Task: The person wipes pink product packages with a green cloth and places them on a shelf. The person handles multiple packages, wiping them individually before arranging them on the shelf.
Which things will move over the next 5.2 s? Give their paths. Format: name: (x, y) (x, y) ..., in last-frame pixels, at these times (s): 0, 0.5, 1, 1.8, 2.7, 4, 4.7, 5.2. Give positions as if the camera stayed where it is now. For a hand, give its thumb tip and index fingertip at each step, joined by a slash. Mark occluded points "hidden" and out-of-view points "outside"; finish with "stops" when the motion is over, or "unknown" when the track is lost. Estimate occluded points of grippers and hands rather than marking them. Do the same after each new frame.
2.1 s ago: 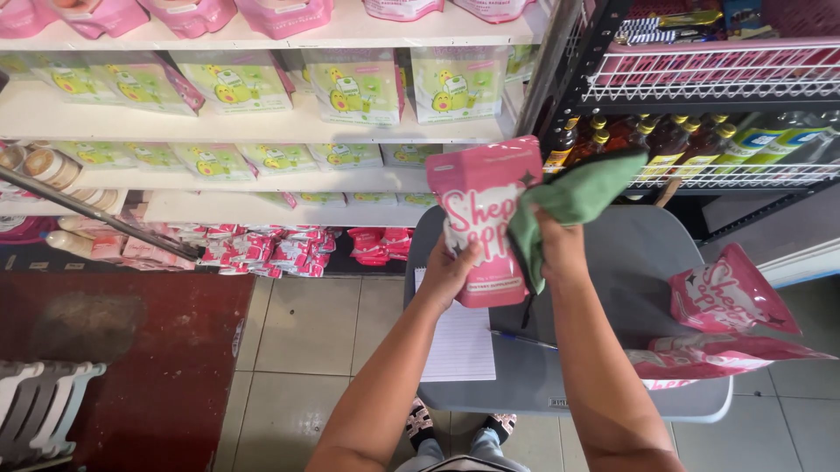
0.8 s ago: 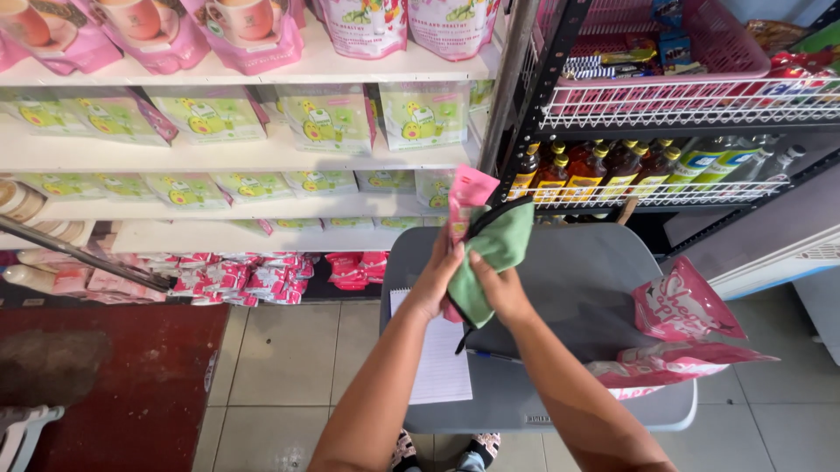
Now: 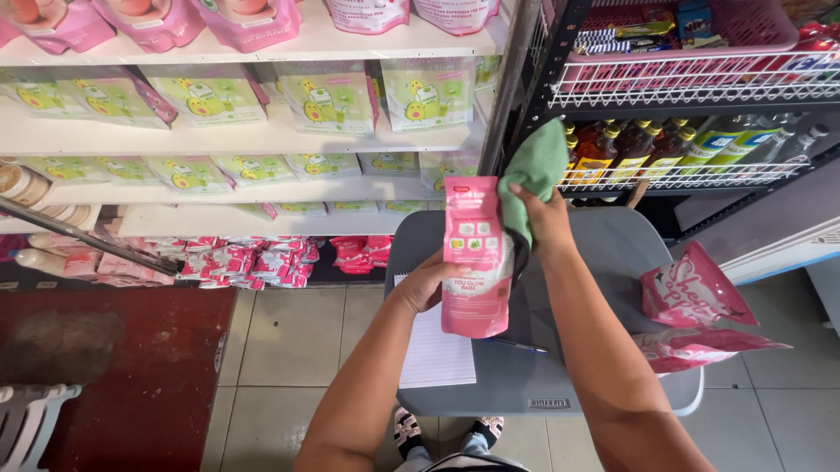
pink juice pouch: (475, 256) (468, 263) (458, 288) (451, 269) (466, 282) (489, 240) (500, 233) (501, 235)
green cloth: (530, 177) (542, 221) (463, 201) (534, 233) (527, 294) stops
left hand: (464, 267)/(476, 245) (467, 232)/(472, 225) (480, 239)/(475, 230) (455, 237)/(456, 231) (474, 241)/(477, 232) (482, 208)/(482, 202) stops
right hand: (509, 188)/(515, 178) (543, 205)/(542, 201) (468, 222)/(478, 186) (532, 218)/(544, 212) (468, 214)/(471, 210) (574, 217)/(575, 217) (595, 217)/(595, 219) (589, 220)/(597, 228)

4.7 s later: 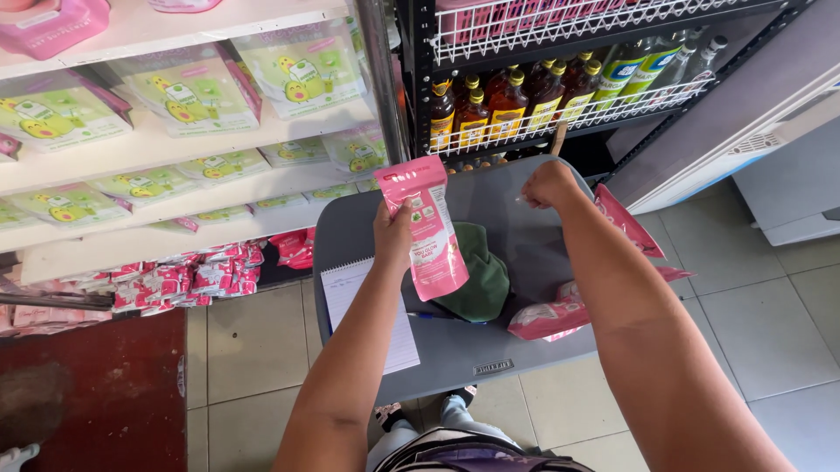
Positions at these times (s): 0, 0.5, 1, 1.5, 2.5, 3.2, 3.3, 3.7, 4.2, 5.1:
pink juice pouch: (427, 228) (428, 231) (425, 230) (425, 233) (417, 235) (379, 248) (372, 251) (378, 255) (359, 270) (328, 270)
green cloth: (475, 275) (475, 275) (475, 275) (475, 275) (475, 275) (465, 261) (469, 249) (396, 194) (356, 184) (368, 183)
small white scrap: (520, 199) (517, 194) (514, 190) (511, 185) (479, 228) stops
left hand: (408, 200)/(408, 194) (408, 204)/(406, 196) (406, 205)/(403, 198) (404, 208)/(403, 202) (395, 212)/(393, 206) (355, 228)/(352, 220) (347, 230)/(343, 220) (344, 222)/(345, 208) (341, 241)/(358, 232) (287, 239)/(308, 228)
right hand: (523, 193)/(524, 195) (518, 197)/(527, 203) (519, 197)/(519, 189) (507, 184)/(511, 194) (500, 211)/(501, 186) (466, 254)/(467, 250) (470, 232)/(468, 230) (421, 179)/(413, 155) (358, 185)/(366, 166) (356, 192)/(367, 181)

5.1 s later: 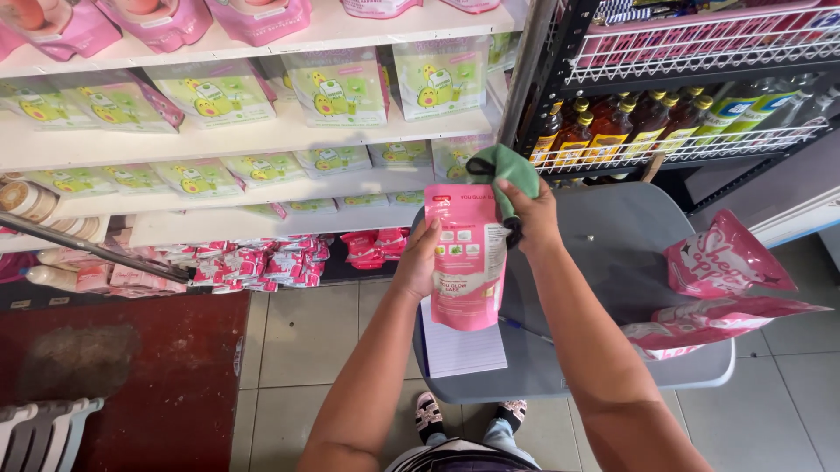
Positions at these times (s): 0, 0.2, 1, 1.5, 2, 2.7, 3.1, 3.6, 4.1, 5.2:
pink juice pouch: (467, 256) (477, 251) (436, 172) (497, 185) (482, 166) (482, 179) (484, 191) (494, 218) (476, 207) (467, 201)
green cloth: (507, 177) (522, 168) (509, 192) (556, 170) (552, 191) (540, 177) (530, 176) (537, 176) (554, 167) (526, 168)
left hand: (434, 220)/(452, 213) (452, 227)/(460, 222) (468, 204)/(455, 194) (501, 215)/(488, 199) (480, 187)/(431, 185) (491, 202)/(465, 171) (469, 195)/(460, 181) (480, 213)/(484, 198) (467, 203)/(463, 193) (439, 191)/(443, 187)
right hand: (501, 184)/(506, 175) (520, 165)/(531, 159) (485, 216)/(500, 181) (544, 163)/(531, 166) (527, 203)/(529, 185) (533, 179)/(507, 180) (513, 197)/(501, 198) (524, 176)/(494, 180) (521, 174)/(529, 165) (504, 179)/(519, 162)

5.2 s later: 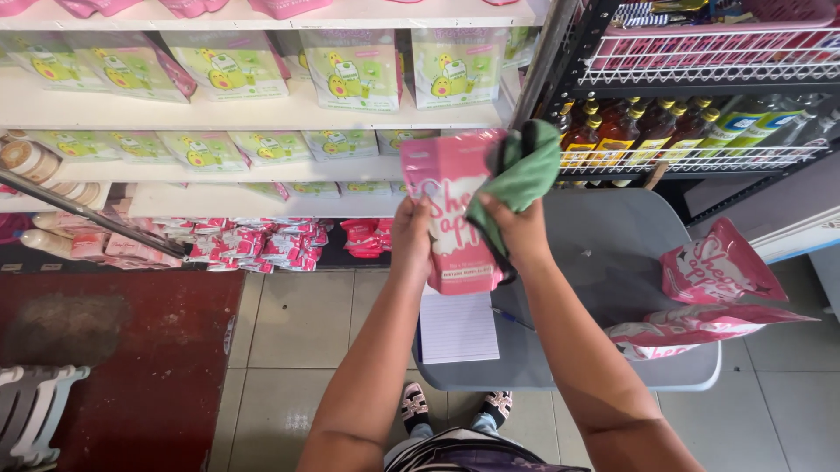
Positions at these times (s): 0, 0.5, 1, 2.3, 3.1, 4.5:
pink juice pouch: (454, 212) (430, 199) (417, 206) (429, 178) (459, 178) hidden
green cloth: (517, 184) (505, 216) (531, 243) (487, 266) (559, 286) hidden
left hand: (425, 199)/(430, 195) (398, 195)/(407, 193) (415, 195)/(409, 194) (455, 211)/(435, 193) (449, 210)/(447, 185) unknown
right hand: (495, 193)/(512, 175) (476, 245)/(481, 229) (523, 226)/(518, 223) (507, 223)/(484, 227) (477, 260)/(498, 199) unknown

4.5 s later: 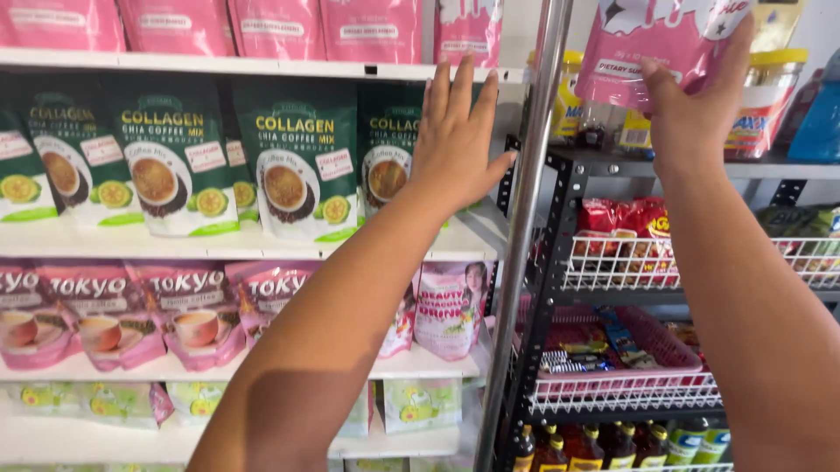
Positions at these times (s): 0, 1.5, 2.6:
pink juice pouch: (656, 46) (490, 4) (478, 15)
left hand: (511, 157)/(492, 74) (490, 137)/(479, 51) (475, 147)/(473, 62)
right hand: (646, 66)/(746, 3) (498, 50)/(504, 38) (510, 73)/(493, 62)

